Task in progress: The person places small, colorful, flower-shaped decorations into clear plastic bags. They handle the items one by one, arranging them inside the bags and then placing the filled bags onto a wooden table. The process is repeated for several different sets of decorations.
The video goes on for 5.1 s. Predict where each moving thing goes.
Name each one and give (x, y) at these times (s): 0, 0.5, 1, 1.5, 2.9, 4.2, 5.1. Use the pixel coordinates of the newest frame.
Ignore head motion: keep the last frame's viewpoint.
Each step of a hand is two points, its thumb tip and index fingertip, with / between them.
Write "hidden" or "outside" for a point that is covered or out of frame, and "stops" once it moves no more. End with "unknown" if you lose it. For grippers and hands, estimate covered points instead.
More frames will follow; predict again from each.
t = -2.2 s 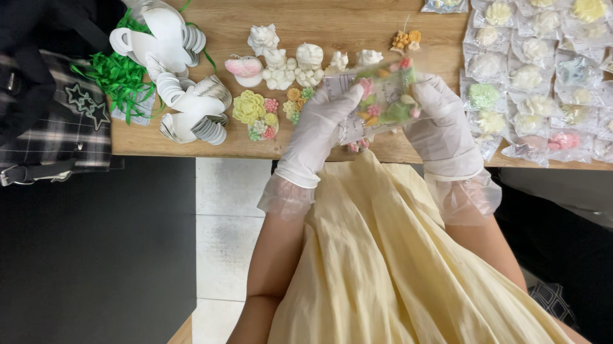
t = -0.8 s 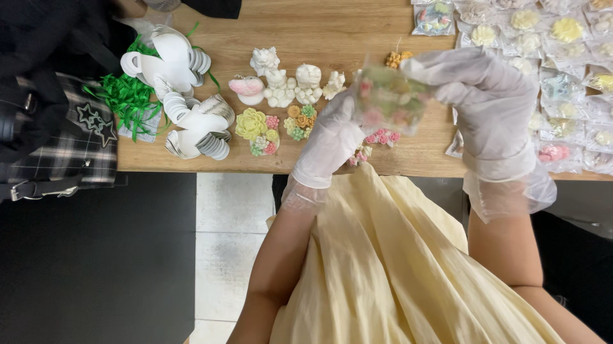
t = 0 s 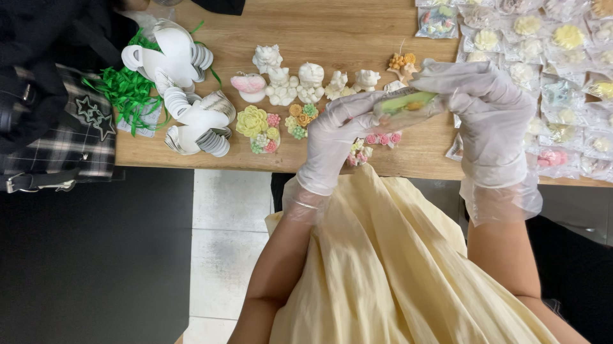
bagged green floral frame decoration: (406, 105) (416, 105) (405, 115) (382, 122) (376, 124) (386, 135) (391, 84)
left hand: (374, 121)/(372, 101) (379, 116)/(386, 102) (388, 136)/(389, 110) (365, 129)/(367, 111) (349, 120)/(349, 115) (377, 137)/(379, 123) (381, 69)/(379, 59)
right hand: (450, 99)/(447, 94) (451, 101)/(444, 88) (431, 133)/(424, 111) (389, 149)/(383, 125) (398, 118)/(394, 102) (398, 137)/(370, 130) (423, 56)/(420, 61)

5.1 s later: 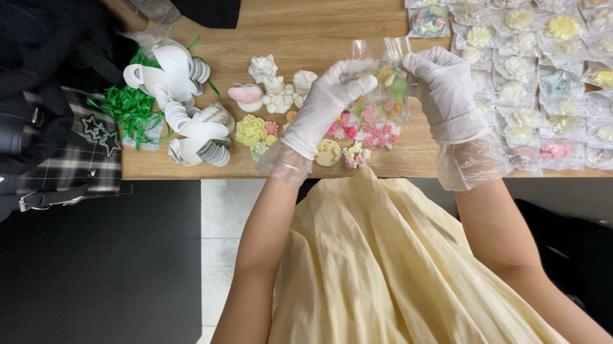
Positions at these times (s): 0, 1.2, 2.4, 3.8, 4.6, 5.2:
bagged green floral frame decoration: (381, 88) (386, 95) (400, 94) (439, 44) (425, 52) (425, 52)
left hand: (370, 74)/(367, 64) (386, 122)/(375, 69) (396, 86)/(392, 79) (443, 49)/(423, 55) (398, 5)/(391, 33) (221, 143)/(197, 134)
right hand: (411, 59)/(408, 64) (419, 67)/(416, 64) (424, 79)/(409, 63) (508, 102)/(500, 92) (507, 109)/(494, 98) (423, 123)/(412, 116)

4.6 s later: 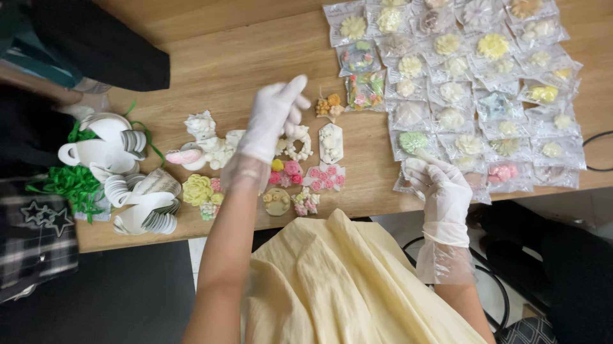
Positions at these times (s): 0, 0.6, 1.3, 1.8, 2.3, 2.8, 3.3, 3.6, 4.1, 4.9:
clear plastic bag with printed white back: hidden hidden hidden outside outside outside (217, 130) (221, 202) (272, 282) (244, 259)
left hand: (300, 82)/(301, 105) (154, 232)/(125, 229) (168, 267)/(162, 255) outside (111, 93)/outside (94, 66)/outside (138, 284)/(115, 141) (209, 193)/(223, 182) (277, 284)/(288, 260) (256, 254)/(191, 203)
right hand: (432, 165)/(420, 152) (347, 194)/(337, 184) (252, 221)/(247, 205) outside outside outside (298, 160)/(300, 135) (231, 242)/(230, 224) (274, 258)/(272, 254) (252, 234)/(249, 238)

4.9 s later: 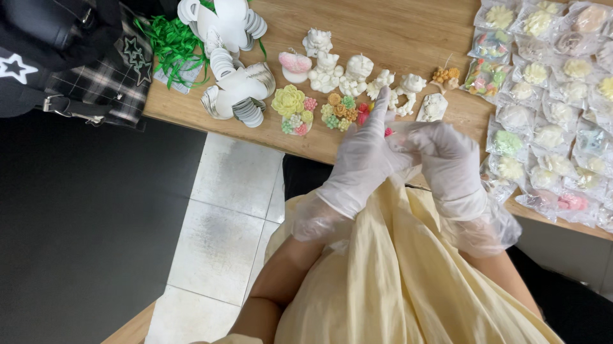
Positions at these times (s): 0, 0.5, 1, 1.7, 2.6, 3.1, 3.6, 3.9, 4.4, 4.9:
orange flower decoration: (445, 77) (445, 77) (445, 77) (445, 77) (445, 77) (445, 77) (446, 85) (464, 83) (481, 89) (424, 133)
clear plastic bag with printed white back: (402, 158) (386, 152) (411, 143) (403, 148) (403, 151) (370, 156) (372, 154) (373, 153) (381, 137) (387, 130)
left hand: (414, 159)/(383, 86) (390, 154)/(376, 134) (385, 154)/(400, 133) (413, 187)/(418, 155) (393, 159)/(396, 143) (364, 155)/(370, 143) (364, 154)/(366, 142) (366, 155)/(370, 142) (376, 137)/(375, 120) (394, 139)/(397, 120)
right hand: (417, 139)/(411, 142) (470, 108)/(477, 96) (427, 135)/(400, 128) (413, 160)/(408, 147) (417, 153)/(414, 143) (449, 96)/(492, 70) (440, 102)/(464, 79) (452, 86)/(482, 72) (463, 102)/(483, 82) (411, 146)/(432, 117)

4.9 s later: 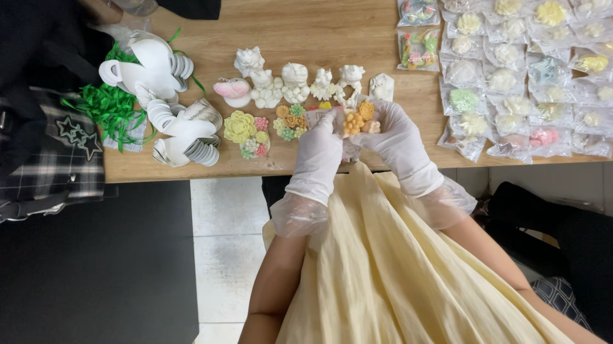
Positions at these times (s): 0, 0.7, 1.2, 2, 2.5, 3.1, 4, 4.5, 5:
orange flower decoration: (360, 119) (350, 131) (353, 119) (355, 114) (358, 100) (357, 101) (349, 104) (349, 107) (345, 107)
clear plastic bag with printed white back: (328, 124) (321, 125) (319, 120) (323, 114) (325, 98) (342, 101) stops
left hand: (338, 130)/(335, 110) (337, 123)/(335, 123) (341, 121)/(346, 117) (349, 124)/(343, 109) (341, 105)/(339, 102) (342, 111)/(348, 115) (344, 109)/(340, 118) (339, 105)/(334, 115) (348, 110)/(340, 108)
right hand: (353, 136)/(363, 100) (347, 147)/(350, 108) (358, 129)/(359, 118) (359, 122)/(366, 120) (372, 98)/(375, 101) (360, 110)/(374, 106) (363, 106)/(366, 106) (355, 112)/(365, 115) (358, 108)/(356, 108)

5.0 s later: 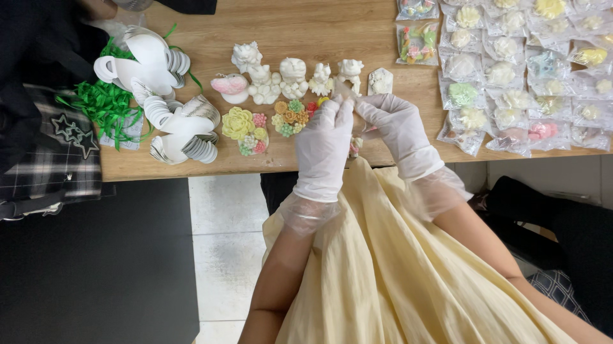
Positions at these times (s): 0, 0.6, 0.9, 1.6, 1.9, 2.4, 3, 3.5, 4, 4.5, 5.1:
orange flower decoration: (349, 103) (345, 110) (371, 96) (366, 115) (351, 106) (359, 107) (335, 104) (356, 110) (360, 108) (361, 119) (357, 111)
clear plastic bag with printed white back: (346, 98) (352, 107) (381, 91) (370, 108) (366, 103) (372, 102) (348, 89) (366, 93) (370, 90) (370, 103) (362, 89)
left hand: (351, 107)/(344, 105) (385, 126)/(373, 123) (344, 121)/(337, 102) (386, 143)/(351, 92) (370, 132)/(349, 93) (366, 129)/(352, 92) (347, 104)/(339, 90) (330, 103)/(335, 101) (325, 100)/(332, 96) (350, 90)/(353, 86) (353, 92)/(346, 89)
right hand: (362, 104)/(360, 104) (364, 106)/(363, 99) (396, 89)/(386, 82) (384, 93)/(386, 95) (381, 114)/(371, 94) (378, 110)/(375, 95) (388, 101)/(375, 83) (401, 96)/(394, 100) (410, 87)/(408, 91) (407, 94)/(408, 96) (378, 120)/(382, 67)

